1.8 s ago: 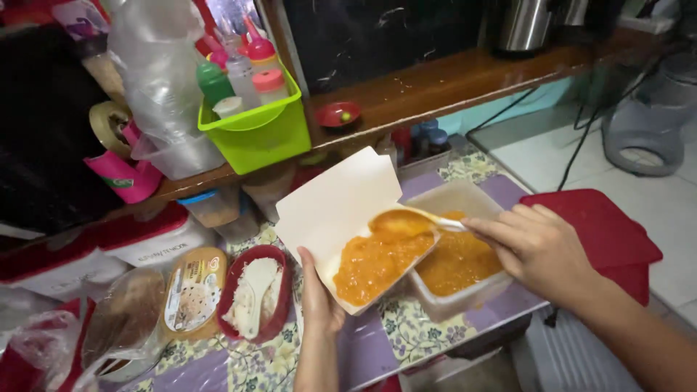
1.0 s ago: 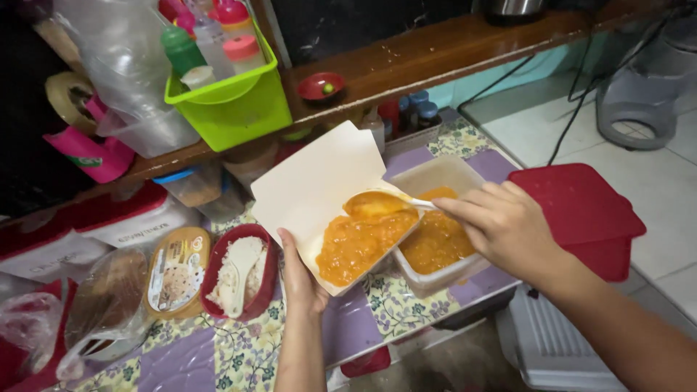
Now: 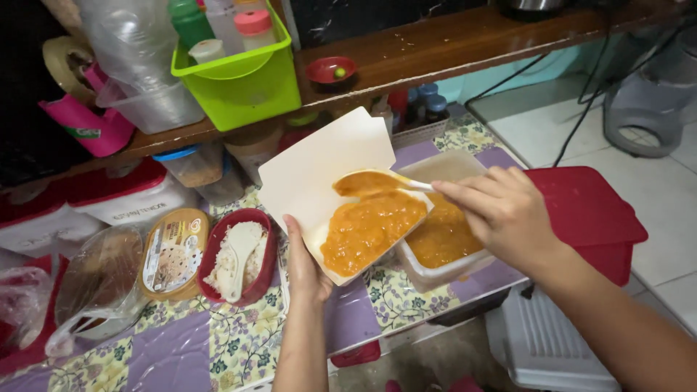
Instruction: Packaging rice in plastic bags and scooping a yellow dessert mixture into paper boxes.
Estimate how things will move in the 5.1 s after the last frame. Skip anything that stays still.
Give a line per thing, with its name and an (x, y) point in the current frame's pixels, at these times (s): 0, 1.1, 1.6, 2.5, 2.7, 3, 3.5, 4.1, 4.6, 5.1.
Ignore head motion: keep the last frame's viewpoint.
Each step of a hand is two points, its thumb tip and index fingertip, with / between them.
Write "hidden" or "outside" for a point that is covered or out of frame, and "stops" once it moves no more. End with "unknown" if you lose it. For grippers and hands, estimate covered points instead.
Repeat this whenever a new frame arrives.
white paper food box: (342, 198) (324, 217) (289, 301) (169, 328) (166, 323) stops
white paper food box: hidden hidden outside outside outside outside outside outside (16, 344) (169, 299)
white plastic serving spoon: (390, 183) (477, 226) (490, 220) stops
left hand: (284, 218)/(317, 206) (266, 244)/(303, 225) (222, 333)/(264, 305) (116, 337)/(131, 330) (117, 332)/(128, 327) (89, 372)/(78, 359) outside outside unknown
right hand: (464, 205)/(435, 186) (523, 234)/(508, 221) (397, 287)/(381, 260) (246, 326)/(242, 323) (246, 325)/(242, 323) (239, 337)/(239, 318) outside outside outside (418, 246)/(416, 233)

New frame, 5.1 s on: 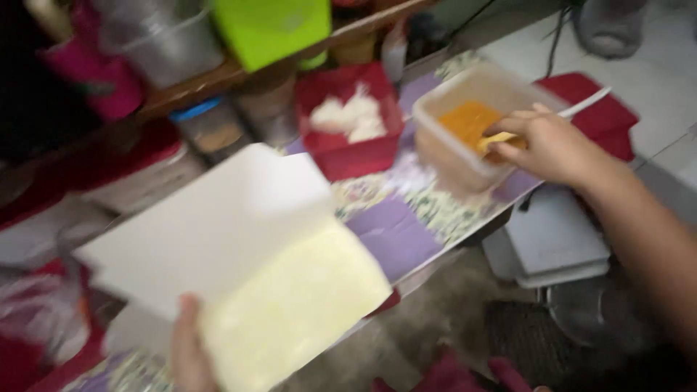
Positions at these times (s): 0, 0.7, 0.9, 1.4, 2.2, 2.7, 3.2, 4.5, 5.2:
white paper food box: (245, 267) (379, 149) (377, 144) (367, 128) (426, 108) (417, 109) (386, 117) (414, 109) (398, 111)
white plastic serving spoon: (534, 125) (496, 99) (474, 146) (486, 120) (466, 98) (489, 91) (492, 135) (485, 93) (515, 109)
left hand: (218, 328)/(245, 307) (329, 183)/(343, 170) (330, 177)/(348, 166) (321, 162)/(337, 146) (379, 129)/(391, 122) (369, 134)/(392, 121) (346, 148)/(360, 136) (371, 135)/(388, 124) (358, 141)/(376, 130)
right hand: (497, 153)/(489, 143) (538, 101)/(535, 102) (503, 137)/(503, 141) (533, 113)/(526, 119) (533, 106)/(524, 92) (551, 94)/(541, 84) (519, 138)/(528, 133) (539, 95)/(537, 85) (536, 111)/(545, 112)

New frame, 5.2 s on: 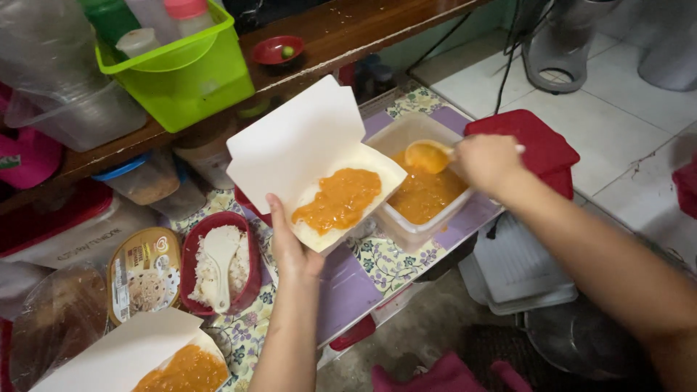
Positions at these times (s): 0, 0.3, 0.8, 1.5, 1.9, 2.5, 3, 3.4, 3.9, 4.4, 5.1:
white paper food box: (315, 167) (306, 170) (304, 167) (328, 156) (328, 157) (330, 159) (334, 158) (333, 157) (332, 159) stops
white plastic serving spoon: (442, 156) (408, 187) (438, 138) (374, 168) (379, 154) (403, 145) (394, 143) (387, 152) (406, 167) (457, 138) (459, 133)
left hand: (270, 199)/(297, 183) (263, 204)/(289, 186) (261, 202)/(286, 185) (284, 185)/(311, 171) (286, 185)/(313, 170) (284, 188)/(315, 175) (285, 187)/(311, 175) (285, 187)/(314, 174) (286, 189)/(314, 175) (282, 191)/(308, 181) (280, 192)/(308, 180)
right hand: (456, 162)/(466, 162) (425, 182)/(427, 181) (478, 140)/(476, 139) (405, 176)/(405, 165) (412, 165)/(414, 156) (439, 158)/(443, 149) (436, 158)/(435, 149) (430, 157)/(425, 149) (455, 170)/(451, 156) (486, 151)/(486, 143) (497, 137)/(497, 133)

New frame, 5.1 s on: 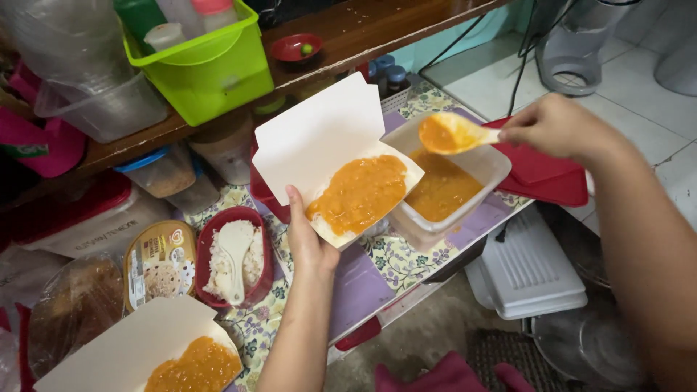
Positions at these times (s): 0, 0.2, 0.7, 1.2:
white plastic serving spoon: (468, 134) (445, 120) (365, 191) (365, 169)
right hand: (508, 139)/(507, 135) (491, 132)/(494, 124) (398, 188)/(401, 178) (416, 179)/(404, 170)

